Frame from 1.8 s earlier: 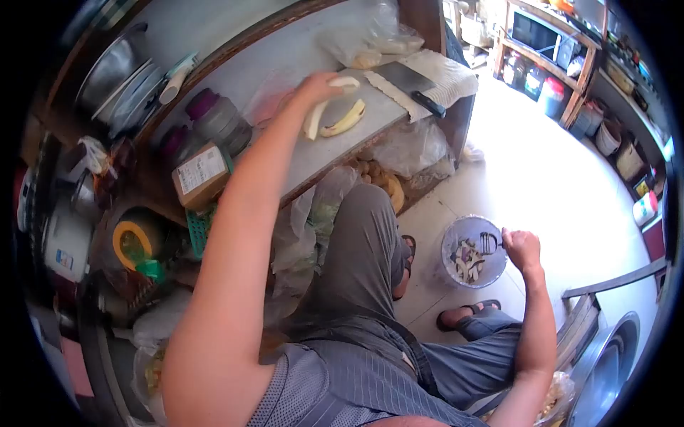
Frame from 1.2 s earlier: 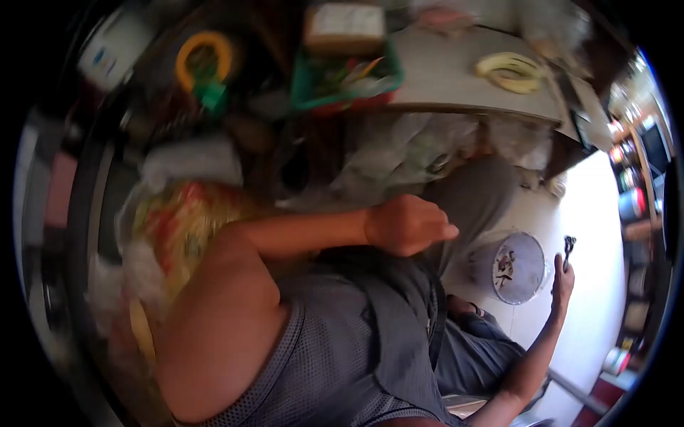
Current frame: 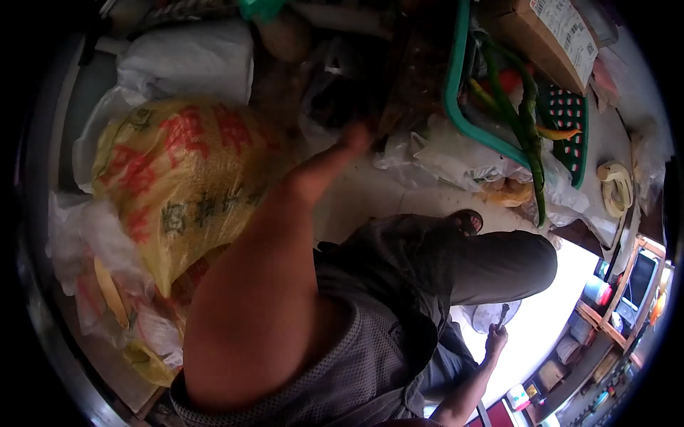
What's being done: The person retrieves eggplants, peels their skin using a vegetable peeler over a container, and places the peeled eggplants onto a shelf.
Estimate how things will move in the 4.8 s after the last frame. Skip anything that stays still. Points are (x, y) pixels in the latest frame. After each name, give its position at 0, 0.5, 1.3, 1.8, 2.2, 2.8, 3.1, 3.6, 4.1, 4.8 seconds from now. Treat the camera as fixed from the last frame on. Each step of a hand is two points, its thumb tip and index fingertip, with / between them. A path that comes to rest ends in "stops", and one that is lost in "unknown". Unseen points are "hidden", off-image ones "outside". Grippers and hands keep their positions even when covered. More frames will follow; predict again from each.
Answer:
metal vegetable peeler: (503, 316) (499, 320) (601, 288) (617, 281) (609, 323) (577, 401) (507, 421) (482, 371) (485, 368) (479, 353)
black-handled cleaver: (626, 229) (626, 229) (626, 229) (626, 229) (627, 222) (587, 399) (536, 414) (524, 342) (524, 337) (512, 325)
curved purple eggplant: hidden hidden hidden (338, 66) (303, 60) (534, 379) (532, 348) (499, 306) (495, 309) (492, 300)
left hand: (371, 126)/(370, 105) (354, 132)/(350, 116) (333, 80)/(323, 71) (340, 67)/(332, 57) (305, 29)/(290, 24) (524, 396)/(549, 371) (525, 366)/(537, 352) (505, 318)/(509, 316) (498, 318)/(512, 317) (496, 311)/(496, 316)
right hand: (494, 324)/(493, 330) (489, 328)/(489, 332) (600, 281)/(600, 285) (612, 268)/(609, 270) (613, 239)/(613, 245) (574, 387)/(570, 382) (516, 398)/(519, 397) (486, 365)/(493, 366) (489, 362)/(494, 364) (477, 351)/(481, 355)

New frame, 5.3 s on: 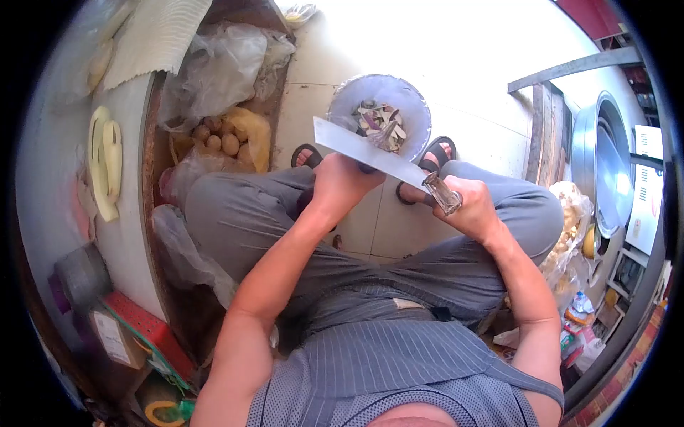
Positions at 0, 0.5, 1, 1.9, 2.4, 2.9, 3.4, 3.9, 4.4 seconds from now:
metal vegetable peeler: (441, 193) (446, 187) (463, 161) (140, 40) (372, 170) (411, 139) (439, 116) (377, 89) (368, 129)
black-handled cleaver: (379, 159) (386, 155) (412, 125) (145, 24) (151, 22) (157, 21) stops
curved purple eggplant: (331, 189) (333, 186) (338, 175) (344, 151) (347, 134) (411, 135) (407, 138) (366, 146) (338, 170)
left hand: (382, 169)/(368, 154) (382, 166)/(363, 163) (373, 154)/(360, 143) (336, 128)/(317, 117) (316, 82)/(328, 84) (377, 72)/(383, 85) (354, 87)/(359, 98) (353, 102)/(380, 104) (317, 126)/(356, 133)
right hand: (434, 198)/(444, 196) (439, 202)/(447, 197) (448, 182)/(458, 187) (162, 24)/(173, 14) (375, 192)/(367, 117) (412, 167)/(413, 121) (415, 156)/(406, 144) (370, 119)/(381, 133) (364, 84)/(388, 91)

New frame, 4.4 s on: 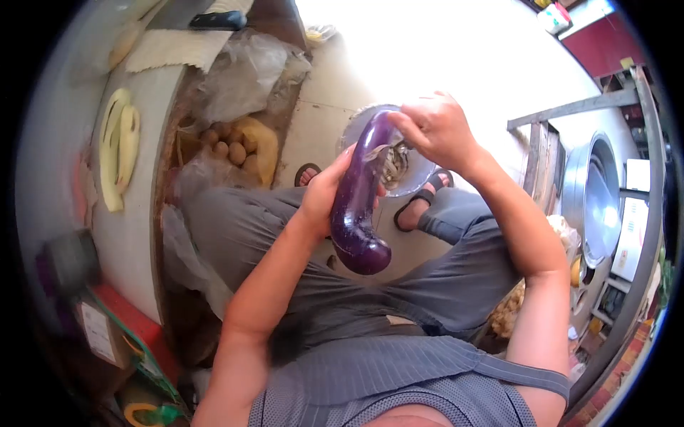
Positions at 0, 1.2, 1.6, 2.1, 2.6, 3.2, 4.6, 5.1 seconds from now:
metal vegetable peeler: (391, 158) (390, 104) (389, 129) (370, 202) (409, 118) (403, 93) (423, 116) (406, 124)
curved purple eggplant: (357, 192) (362, 192) (345, 189) (356, 208) (352, 199) (351, 196) (354, 200) (349, 195)
left hand: (343, 149)/(377, 160) (355, 163)/(372, 159) (327, 156)/(357, 163) (341, 160)/(375, 183) (343, 161)/(374, 186) (337, 156)/(370, 181) (343, 161)/(370, 169) (334, 157)/(362, 177)
right hand: (393, 117)/(412, 126) (382, 139)/(390, 154) (395, 137)/(412, 134) (369, 164)/(387, 162) (428, 103)/(419, 92) (388, 138)/(387, 142) (439, 103)/(445, 107) (416, 117)/(419, 110)

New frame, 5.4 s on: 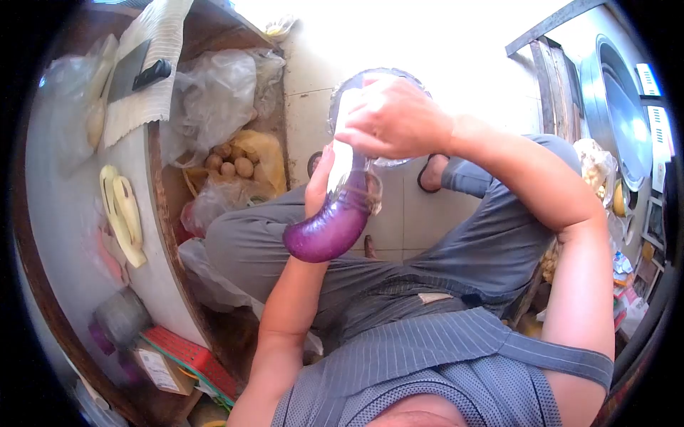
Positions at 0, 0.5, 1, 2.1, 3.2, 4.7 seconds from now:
metal vegetable peeler: (367, 187) (382, 93) (369, 91) (374, 152) (402, 61) (368, 104)
curved purple eggplant: (344, 190) (341, 184) (339, 183) (364, 175) (359, 186) (351, 186)
left hand: (323, 148)/(360, 156) (320, 153)/(363, 174) (320, 150)/(356, 158) (335, 151)/(374, 154) (347, 161)/(366, 146) (332, 151)/(362, 155)
right hand: (346, 138)/(364, 131) (385, 59)/(404, 67) (385, 64)/(368, 56) (366, 109)/(384, 106) (416, 40)/(411, 36) (371, 89)/(393, 93)

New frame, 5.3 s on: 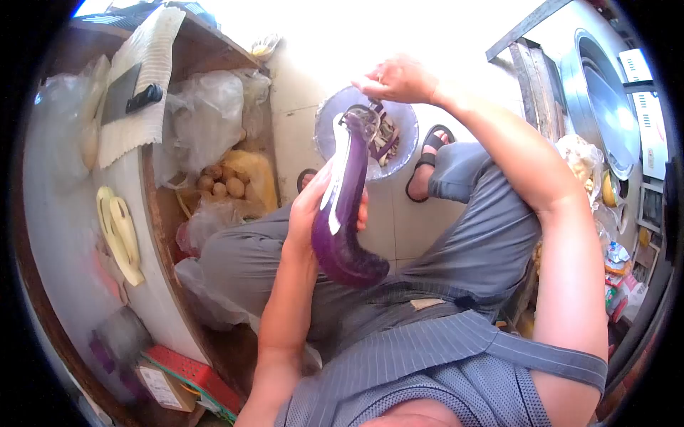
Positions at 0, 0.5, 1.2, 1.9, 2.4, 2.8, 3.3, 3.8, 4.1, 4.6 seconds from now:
metal vegetable peeler: (366, 113) (335, 73) (352, 104) (357, 126) (371, 78) (336, 68) (340, 110) (342, 195) (352, 124) (367, 86)
curved purple eggplant: (339, 203) (332, 196) (324, 195) (343, 197) (333, 197) (344, 196) (321, 206) (336, 217) (333, 212) (318, 210)
left hand: (327, 171)/(352, 158) (315, 165)/(336, 143) (303, 167)/(312, 145) (326, 171)/(331, 147) (315, 177)/(337, 145) (341, 186)/(337, 146) (300, 169)/(334, 170) (318, 167)/(344, 169) (315, 172)/(343, 175) (293, 174)/(336, 190)
right hand: (361, 85)/(363, 85) (348, 91)/(367, 92) (365, 103)/(359, 89) (353, 92)/(371, 95) (377, 81)/(374, 67) (349, 115)/(354, 112) (356, 110)/(350, 93) (328, 156)/(350, 147) (359, 95)/(348, 89) (380, 84)/(376, 82)

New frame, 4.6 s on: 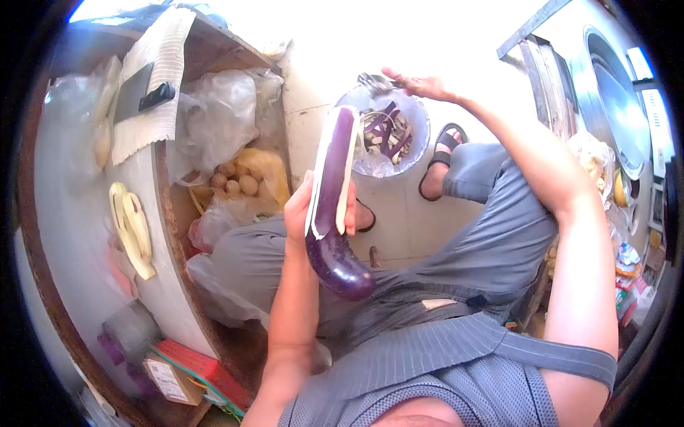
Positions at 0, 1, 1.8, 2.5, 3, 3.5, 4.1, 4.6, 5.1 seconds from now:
metal vegetable peeler: (378, 83) (341, 196) (384, 92) (363, 71) (338, 128) (340, 90) (355, 169) (354, 186) (383, 88)
curved purple eggplant: (329, 206) (332, 208) (318, 212) (323, 192) (305, 183) (323, 161) (337, 234) (344, 244) (342, 232)
left hand: (305, 170)/(347, 186) (309, 165)/(345, 163) (286, 181)/(346, 172) (288, 166)/(328, 162) (257, 166)/(269, 150) (333, 170)/(309, 137) (295, 160)/(333, 149) (318, 163)/(359, 162) (311, 167)/(347, 168)
right hand: (391, 81)/(387, 80) (329, 159)/(354, 149) (399, 93)/(394, 75) (368, 105)/(377, 89) (355, 190)/(350, 175) (340, 132)/(360, 164) (337, 111)/(367, 104) (344, 133)/(358, 124) (393, 49)/(406, 45)

